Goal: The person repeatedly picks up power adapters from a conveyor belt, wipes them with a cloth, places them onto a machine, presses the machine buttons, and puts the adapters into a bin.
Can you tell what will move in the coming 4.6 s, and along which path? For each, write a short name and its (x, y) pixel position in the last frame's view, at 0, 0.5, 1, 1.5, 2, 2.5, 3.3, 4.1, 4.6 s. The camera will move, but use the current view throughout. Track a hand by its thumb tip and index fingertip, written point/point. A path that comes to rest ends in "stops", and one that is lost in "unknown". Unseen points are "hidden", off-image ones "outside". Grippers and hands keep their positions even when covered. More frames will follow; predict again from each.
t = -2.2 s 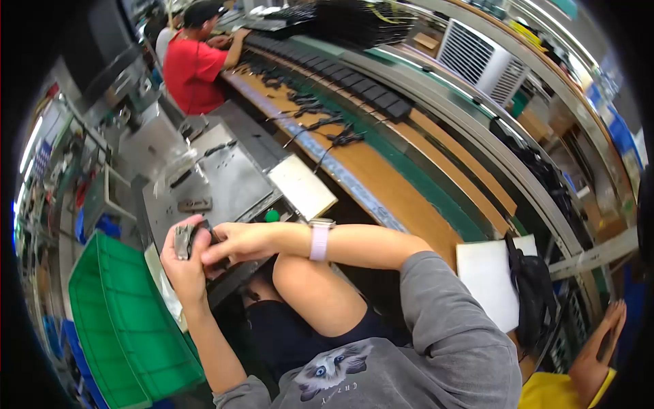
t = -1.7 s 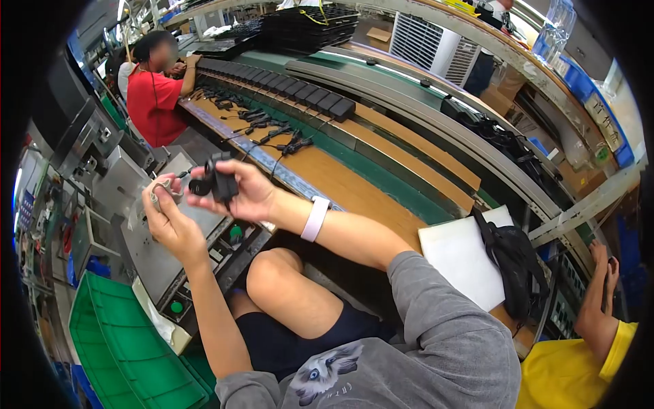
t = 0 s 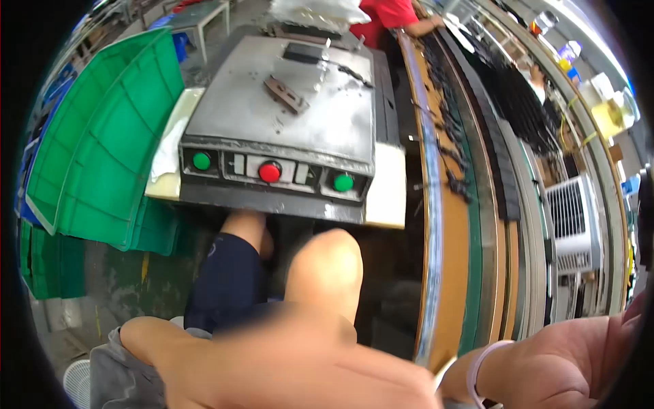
small white wiping cloth: hidden hidden hidden hidden hidden hidden (314, 351) (233, 282) (297, 251)
black power adapter with cord: (509, 210) (509, 210) (509, 210) (509, 210) (509, 210) (509, 210) (509, 210) (518, 217) (571, 265)

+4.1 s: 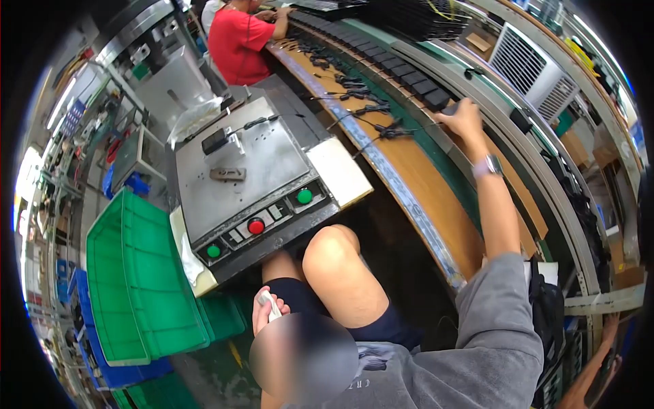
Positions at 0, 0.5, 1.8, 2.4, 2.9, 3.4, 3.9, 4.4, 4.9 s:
small white wiping cloth: (271, 305) (286, 261) (355, 199) (365, 201) hidden hidden hidden hidden hidden
black power adapter with cord: (215, 141) (215, 141) (215, 141) (215, 141) (215, 141) (191, 179) (248, 296) (210, 260) (282, 179)
black power adapter with cord: (452, 109) (499, 114) (373, 215) (378, 201) (370, 171) (239, 113) (209, 147) (215, 143) (215, 143)
left hand: (269, 303)/(268, 293) (295, 259)/(291, 244) (368, 194)/(359, 188) (362, 204)/(348, 204) (194, 167)/(190, 169) (177, 195)/(177, 166) (233, 298)/(236, 281) (209, 256)/(205, 242) (247, 162)/(248, 155)
right hand: (437, 113)/(465, 99) (475, 113)/(501, 101) (359, 210)/(358, 200) (359, 212)/(371, 189) (368, 175)/(363, 148) (246, 135)/(232, 111) (219, 152)/(197, 145) (279, 220)/(253, 179) (282, 167)/(266, 166)

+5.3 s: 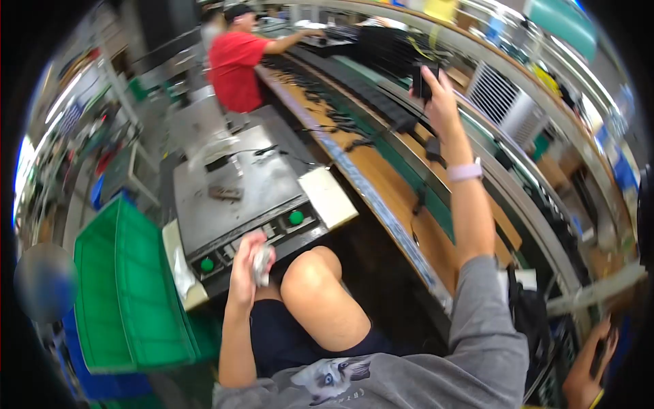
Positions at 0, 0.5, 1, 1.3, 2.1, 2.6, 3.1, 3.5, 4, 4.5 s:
small white wiping cloth: (263, 264) (280, 320) (275, 307) (251, 270) (353, 212) (356, 210) (359, 207) (362, 203) (351, 213) (355, 214)
black power adapter with cord: (433, 149) (433, 149) (456, 111) (415, 154) (352, 236) (354, 233) (362, 226) (369, 219) (359, 220) (357, 205)
left hand: (246, 243)/(264, 238) (283, 316)/(285, 313) (284, 310)/(278, 300) (261, 282)/(257, 265) (340, 219)/(340, 207) (347, 216)/(339, 208) (349, 213)/(343, 207) (353, 211)/(340, 208) (342, 213)/(337, 205) (345, 218)/(339, 202)
right hand: (423, 73)/(419, 74) (471, 139)/(477, 126) (452, 113)/(461, 92) (394, 173)/(404, 125) (340, 231)/(334, 226) (340, 226)/(338, 222) (346, 228)/(350, 208) (348, 222)/(356, 201) (344, 220)/(346, 209) (345, 217)/(354, 203)

